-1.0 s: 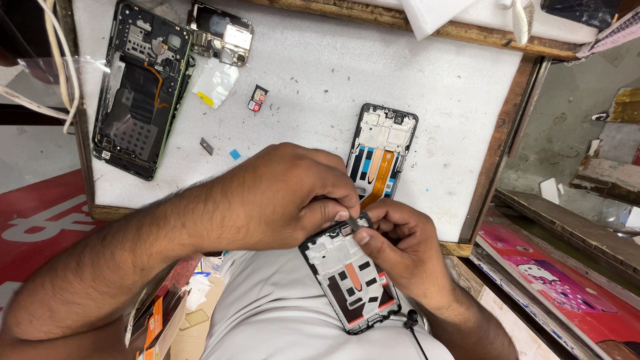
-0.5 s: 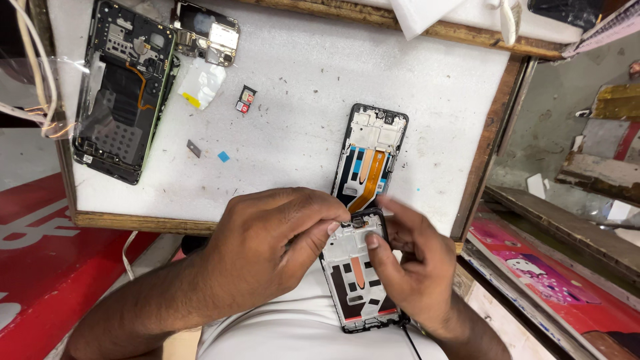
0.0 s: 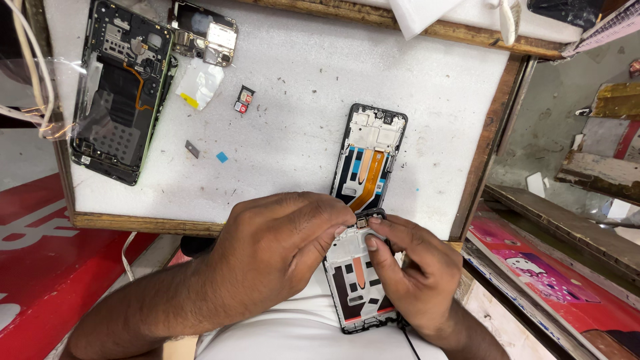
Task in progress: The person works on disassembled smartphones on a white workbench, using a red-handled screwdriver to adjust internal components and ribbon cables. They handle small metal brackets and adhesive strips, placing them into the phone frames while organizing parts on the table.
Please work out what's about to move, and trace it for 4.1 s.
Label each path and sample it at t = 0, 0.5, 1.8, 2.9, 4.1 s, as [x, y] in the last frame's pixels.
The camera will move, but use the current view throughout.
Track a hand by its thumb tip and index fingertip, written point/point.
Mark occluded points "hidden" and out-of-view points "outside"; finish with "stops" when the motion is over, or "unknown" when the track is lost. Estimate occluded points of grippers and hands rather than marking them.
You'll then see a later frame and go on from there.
phone frame with red strip and white ribbon: [360, 272] [363, 272] [366, 284] [361, 262] [295, 228]
long thin metal blade: hidden hidden hidden [250, 117] [227, 119]
left hand: [342, 231]/[345, 214] [332, 235]/[345, 209] [332, 243]/[348, 231] [251, 125]/[247, 112] [299, 204]/[301, 188]
right hand: [370, 240]/[378, 222] [378, 247]/[388, 225] [378, 251]/[388, 223] [378, 222]/[380, 210] [324, 209]/[324, 174]

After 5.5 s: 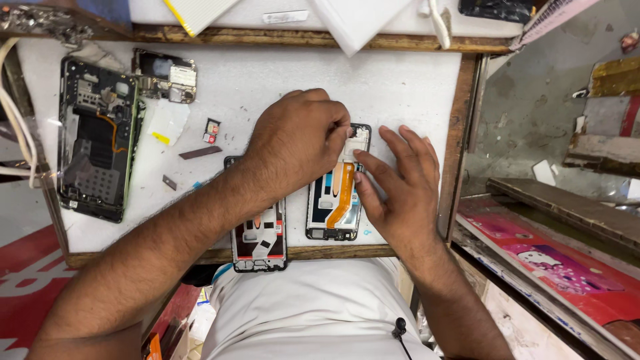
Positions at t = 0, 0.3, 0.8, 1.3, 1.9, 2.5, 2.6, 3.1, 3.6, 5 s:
left hand: [345, 132]/[339, 133] [348, 132]/[339, 131] [348, 133]/[339, 131] [350, 126]/[338, 123] [354, 127]/[337, 123] [351, 129]/[337, 122] [350, 129]/[337, 121] [351, 127]/[338, 120] [240, 200]/[233, 181] [265, 276]/[231, 262]

